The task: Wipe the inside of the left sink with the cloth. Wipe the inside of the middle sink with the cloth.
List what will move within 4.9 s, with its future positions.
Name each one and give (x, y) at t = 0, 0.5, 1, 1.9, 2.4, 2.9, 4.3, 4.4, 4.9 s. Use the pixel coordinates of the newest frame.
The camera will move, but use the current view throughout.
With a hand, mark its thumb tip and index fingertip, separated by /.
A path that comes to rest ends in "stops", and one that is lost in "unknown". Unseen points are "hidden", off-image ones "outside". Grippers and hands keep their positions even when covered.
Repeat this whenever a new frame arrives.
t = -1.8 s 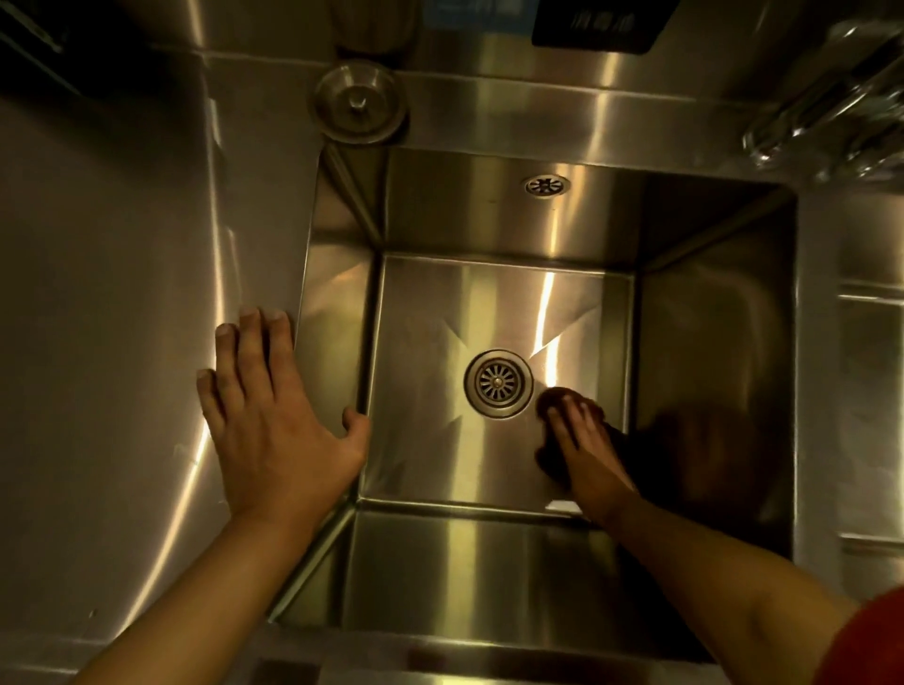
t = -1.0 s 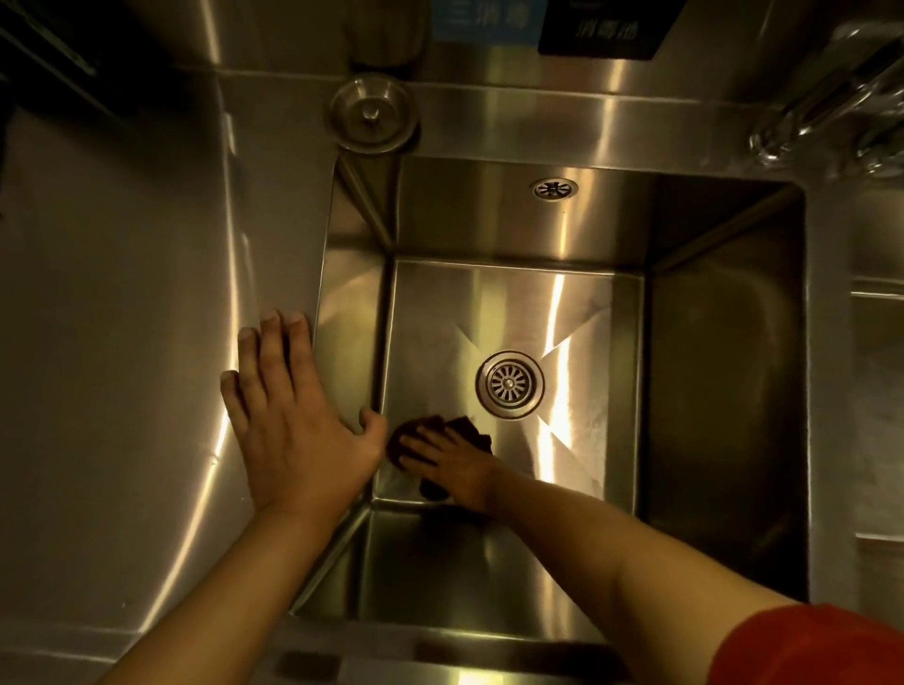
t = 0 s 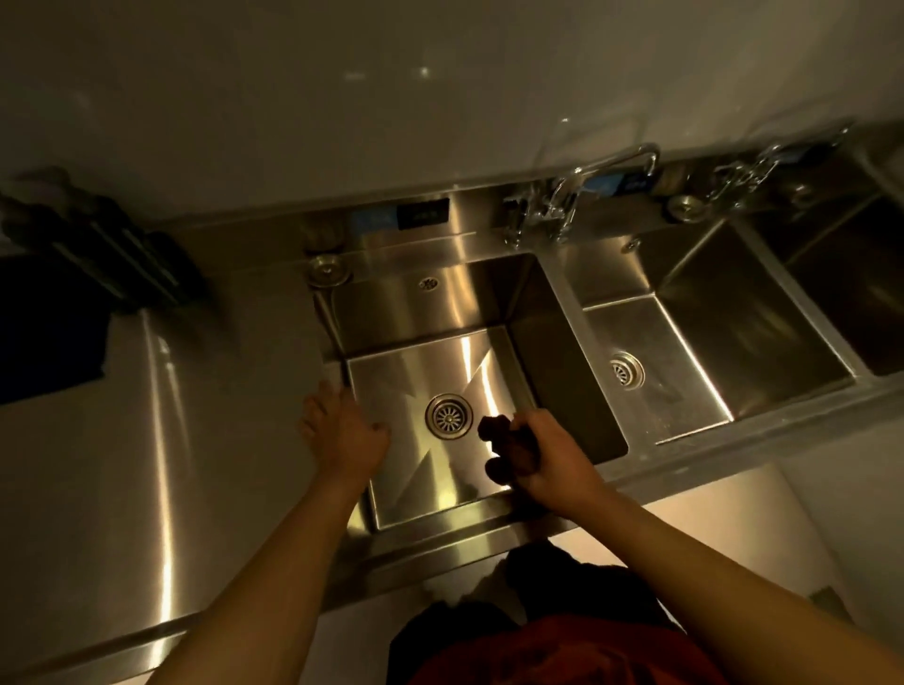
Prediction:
dark reddish-brown cloth: (507, 448) (489, 514) (535, 505) (810, 436) (755, 453) (687, 474) (867, 379) (845, 356) (768, 265)
left hand: (380, 432)/(346, 392) (449, 548)/(439, 503) (472, 552)/(443, 508) (724, 515)/(687, 462) (707, 527)/(684, 464) (661, 527)/(627, 479) (862, 431)/(841, 396) (858, 427)/(839, 392) (831, 393)/(790, 377)
right hand: (506, 474)/(511, 435) (463, 547)/(457, 495) (526, 534)/(505, 487) (818, 453)/(794, 414) (752, 472)/(734, 429) (683, 497)/(661, 452) (883, 396)/(849, 371) (858, 373)/(828, 345) (773, 274)/(755, 259)

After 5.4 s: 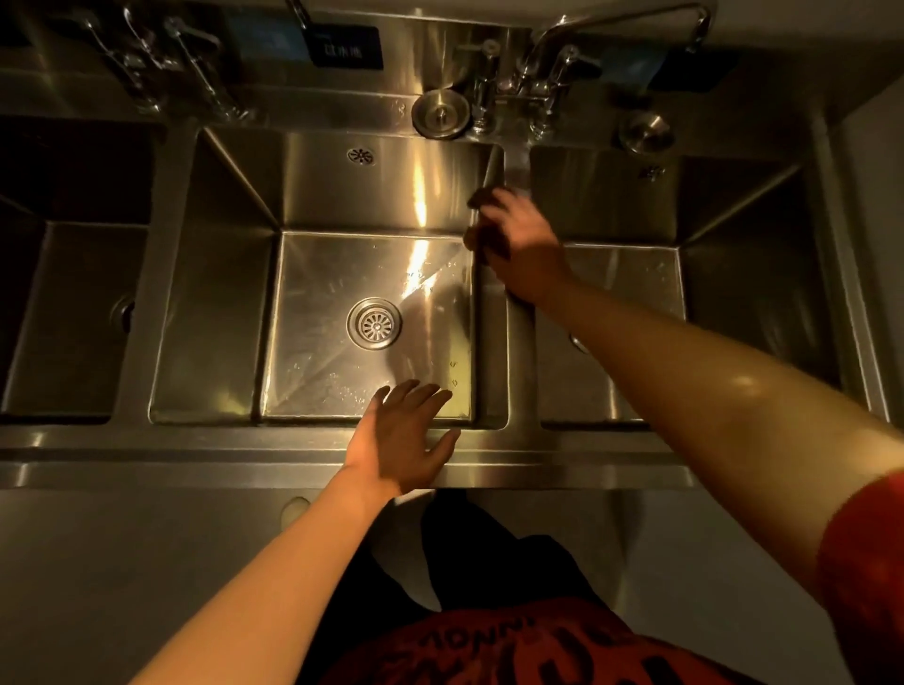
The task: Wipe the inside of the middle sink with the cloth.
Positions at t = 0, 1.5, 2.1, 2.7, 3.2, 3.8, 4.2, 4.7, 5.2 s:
dark reddish-brown cloth: (490, 226) (229, 408) (190, 365) (226, 200) (254, 351) (195, 378) (205, 396) (412, 398) (306, 405)
left hand: (455, 431)/(448, 395) (173, 325)/(150, 280) (170, 230)/(154, 220) (171, 227)/(154, 223) (172, 226)/(167, 236) (172, 226)/(163, 228) (212, 250)/(188, 200) (225, 260)/(215, 232) (220, 257)/(213, 235)
right hand: (484, 250)/(487, 214) (207, 425)/(199, 393) (191, 333)/(192, 332) (209, 181)/(240, 182) (236, 352)/(240, 348) (169, 379)/(186, 368) (175, 408)/(192, 415) (405, 418)/(416, 418) (271, 412)/(290, 411)

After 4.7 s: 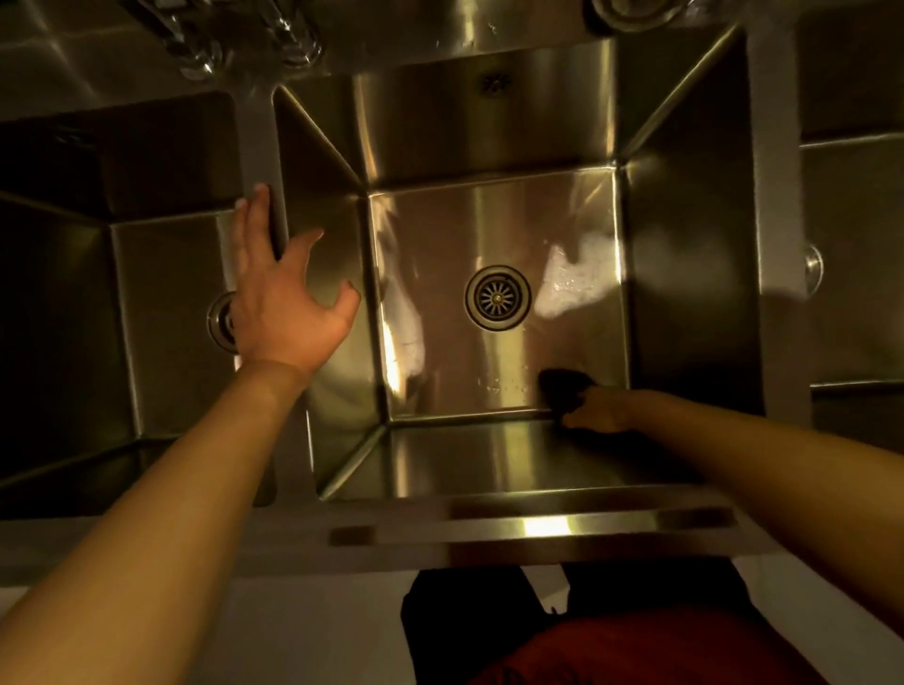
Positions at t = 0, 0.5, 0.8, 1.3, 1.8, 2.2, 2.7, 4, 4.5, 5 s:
dark reddish-brown cloth: (568, 395) (458, 427) (386, 436) (473, 410) (523, 408) (501, 429) (649, 375) (672, 343) (624, 123) (344, 94)
left hand: (349, 280)/(324, 239) (342, 277)/(323, 244) (348, 279)/(326, 248) (355, 285)/(331, 259) (350, 283)/(325, 264) (350, 289)/(328, 270) (345, 291)/(316, 255) (346, 287)/(320, 264) (341, 286)/(325, 259) (339, 282)/(328, 268)
right hand: (568, 425)/(572, 417) (427, 446)/(436, 430) (359, 454)/(374, 429) (464, 433)/(470, 422) (505, 443)/(506, 433) (508, 450)/(499, 427) (642, 420)/(636, 399) (683, 415)/(662, 379) (601, 180)/(592, 160) (382, 132)/(329, 111)

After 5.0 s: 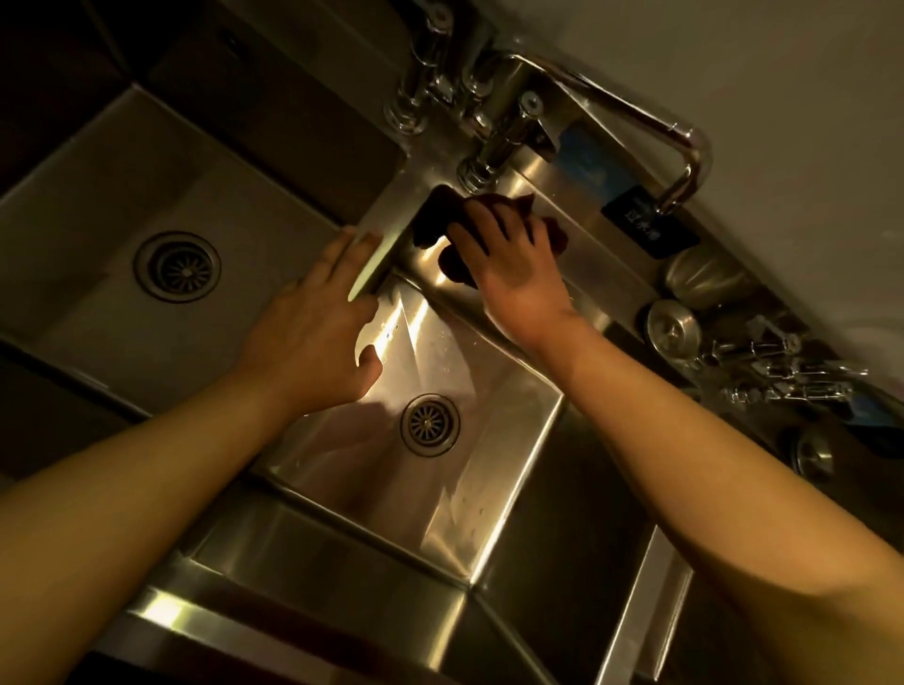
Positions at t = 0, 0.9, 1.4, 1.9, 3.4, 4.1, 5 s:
dark reddish-brown cloth: (484, 233) (509, 317) (436, 293) (541, 378) (336, 450) (505, 411) (361, 375)
right hand: (489, 276)/(463, 230) (526, 350)/(499, 313) (456, 326)/(442, 302) (552, 395)/(544, 375) (347, 492)/(321, 460) (484, 443)/(507, 413) (342, 420)/(345, 376)

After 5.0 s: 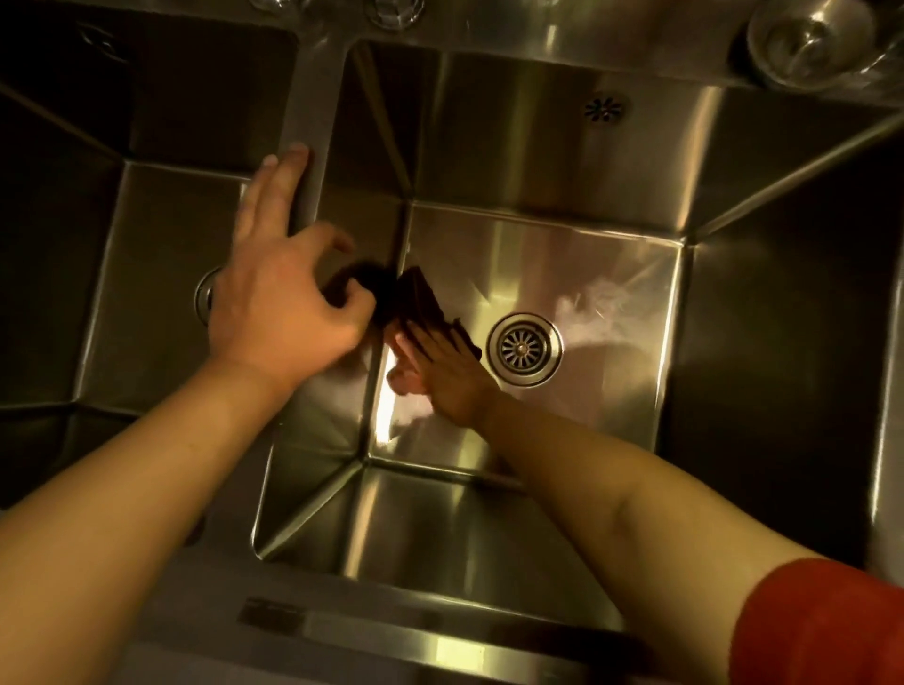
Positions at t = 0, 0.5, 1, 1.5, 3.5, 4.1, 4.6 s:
dark reddish-brown cloth: (421, 328) (623, 319) (473, 391) (467, 269) (445, 436) (582, 421) (630, 287)
right hand: (422, 380)/(406, 335) (602, 368)/(615, 327) (488, 447)/(451, 398) (465, 317)/(459, 271) (467, 473)/(435, 461) (613, 476)/(561, 431) (605, 335)/(619, 294)

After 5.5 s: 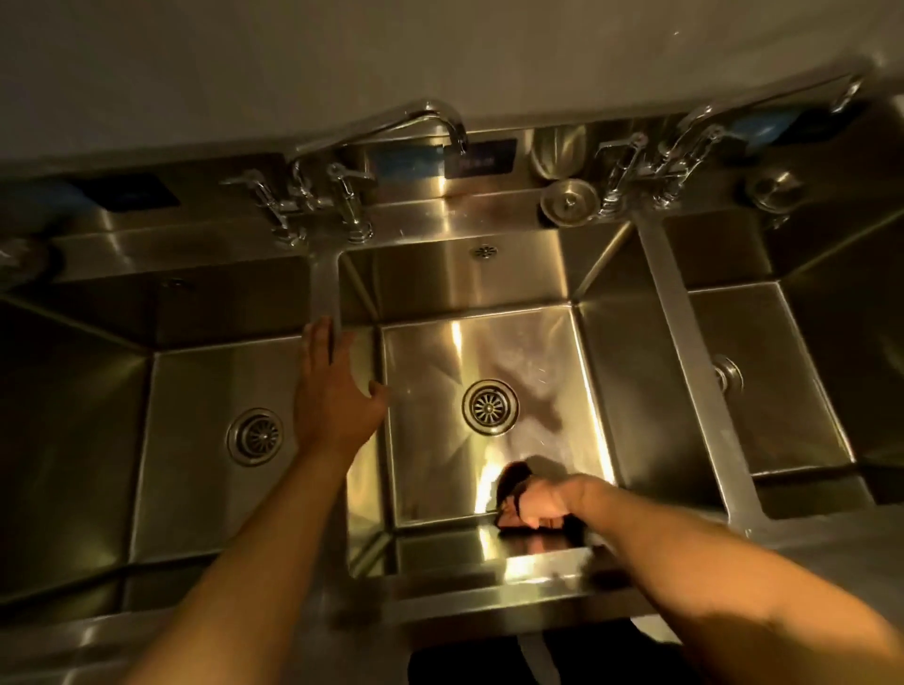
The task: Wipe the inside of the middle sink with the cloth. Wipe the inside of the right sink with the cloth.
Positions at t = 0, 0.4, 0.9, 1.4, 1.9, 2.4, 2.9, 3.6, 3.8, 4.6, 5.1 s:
dark reddish-brown cloth: (523, 501) (536, 528) (554, 571) (582, 576) (792, 535) outside (828, 544) outside outside outside outside
left hand: (378, 386)/(352, 336) (382, 393)/(346, 329) (490, 595)/(495, 563) (513, 626)/(516, 581) (718, 595)/(700, 548) (746, 601)/(752, 561) (768, 594)/(768, 547) outside outside outside outside
right hand: (525, 522)/(529, 523) (521, 547)/(534, 541) (543, 594)/(549, 548) (581, 595)/(584, 565) (815, 592)/(778, 543) outside (795, 553)/(776, 523) outside outside outside outside

